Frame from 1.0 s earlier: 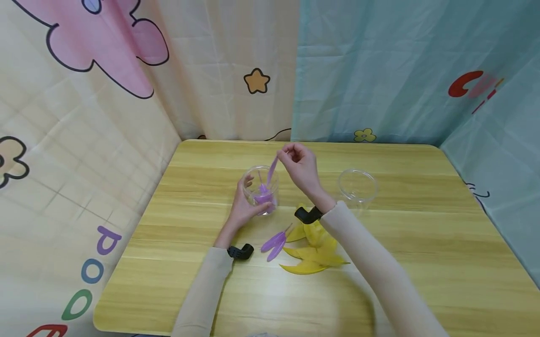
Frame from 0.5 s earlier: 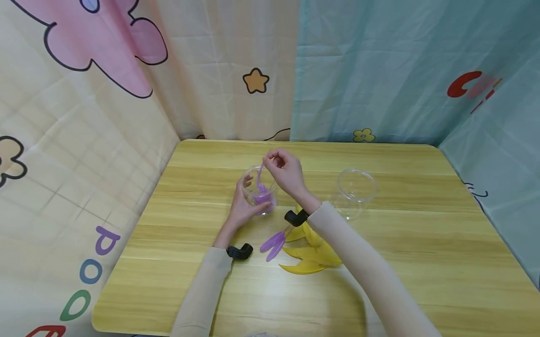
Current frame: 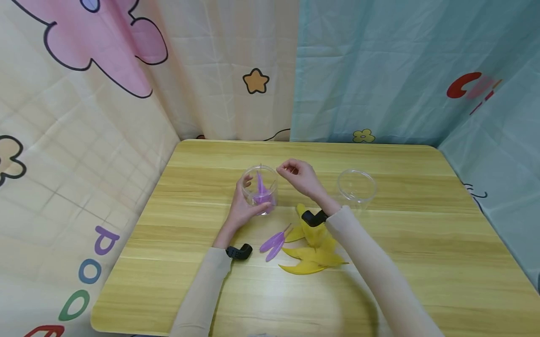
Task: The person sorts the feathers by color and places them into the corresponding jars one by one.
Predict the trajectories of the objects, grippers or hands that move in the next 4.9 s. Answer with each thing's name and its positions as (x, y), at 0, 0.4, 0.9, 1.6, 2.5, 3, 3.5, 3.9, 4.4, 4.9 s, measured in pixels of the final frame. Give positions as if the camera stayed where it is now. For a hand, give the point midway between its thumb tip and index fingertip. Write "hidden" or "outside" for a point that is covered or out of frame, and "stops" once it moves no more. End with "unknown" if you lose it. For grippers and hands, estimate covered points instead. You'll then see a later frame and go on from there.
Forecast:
purple feather: (275, 249) (275, 249) (275, 249) (275, 249) (277, 253) (277, 253) (273, 249) (273, 244) (271, 203) (269, 193)
right hand: (276, 172) (289, 215) (291, 228) (290, 232) (289, 235) (289, 237) (289, 240) (289, 236) (291, 206) (284, 187)

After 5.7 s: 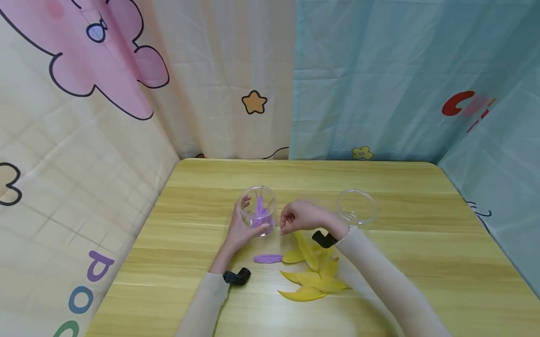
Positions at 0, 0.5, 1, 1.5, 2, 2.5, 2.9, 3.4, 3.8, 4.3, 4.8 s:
purple feather: (268, 258) (268, 258) (269, 264) (267, 268) (265, 263) (268, 241) (265, 208) (264, 200) (261, 209) hidden hidden
right hand: (281, 232) (283, 262) (281, 261) (278, 266) (277, 267) (273, 251) (269, 216) (263, 203) (263, 206) (289, 211) (350, 202)

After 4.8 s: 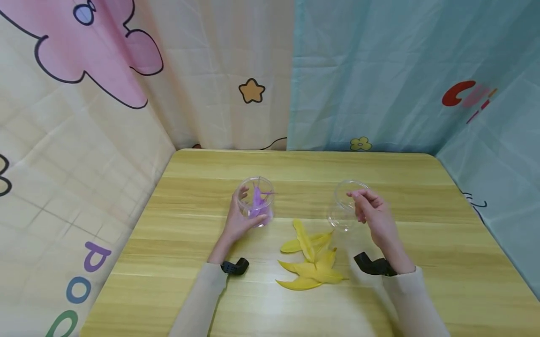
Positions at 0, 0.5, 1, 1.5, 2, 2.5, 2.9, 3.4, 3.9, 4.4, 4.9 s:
yellow feather: (300, 244) (300, 244) (300, 244) (300, 244) (306, 238) (309, 235) (311, 233) (341, 207) (355, 179) (345, 210) (345, 210)
left hand: (252, 201) (252, 200) (248, 199) (245, 192) (325, 234) (330, 238) (332, 225) (346, 192) (355, 166) (326, 191) (290, 235)
right hand: (349, 195) (364, 202) (354, 204) stops

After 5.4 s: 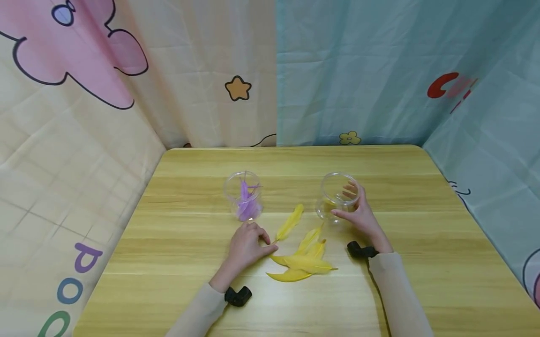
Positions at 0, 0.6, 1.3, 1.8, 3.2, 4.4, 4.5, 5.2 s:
yellow feather: (289, 222) (290, 222) (289, 222) (316, 195) (335, 198) hidden hidden hidden
yellow feather: (309, 241) (309, 241) (309, 241) (309, 241) (308, 244) (319, 205) (321, 193) (343, 179)
left hand: (270, 249) (269, 245) (271, 236) (289, 208) (323, 230) (318, 183) (316, 175) (331, 164)

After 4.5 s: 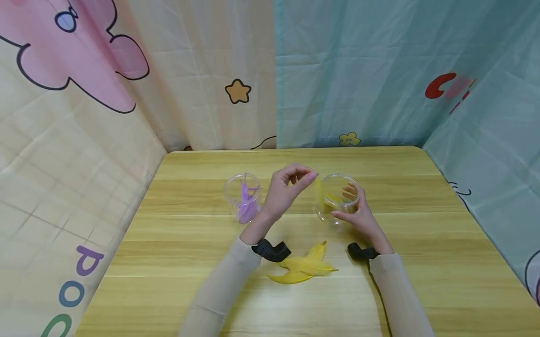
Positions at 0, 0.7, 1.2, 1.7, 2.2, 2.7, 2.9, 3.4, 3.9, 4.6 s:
yellow feather: (320, 194) (342, 180) (346, 192) (346, 192) (346, 192) (346, 192) (346, 192) (346, 192) (346, 192) hidden
yellow feather: (315, 254) (315, 254) (315, 254) (315, 254) (314, 256) (313, 255) (311, 253) (305, 246) (309, 211) (336, 180)
left hand: (314, 176) (330, 166) (322, 178) (321, 235) (322, 246) (324, 243) (325, 240) (321, 227) (317, 184) (333, 154)

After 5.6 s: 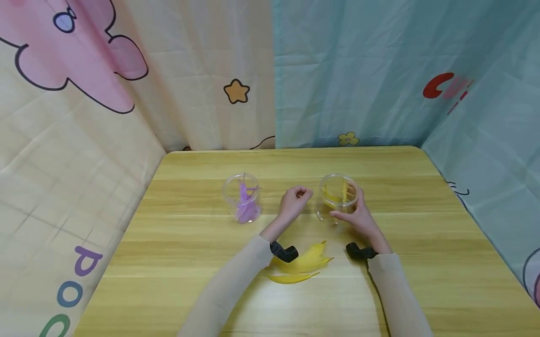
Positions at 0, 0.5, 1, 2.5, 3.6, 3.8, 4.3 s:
yellow feather: (311, 255) (311, 255) (311, 257) (335, 180) (333, 189) hidden hidden
left hand: (310, 192) (320, 234) (323, 246) (332, 147) (333, 163) (325, 167) (315, 226)

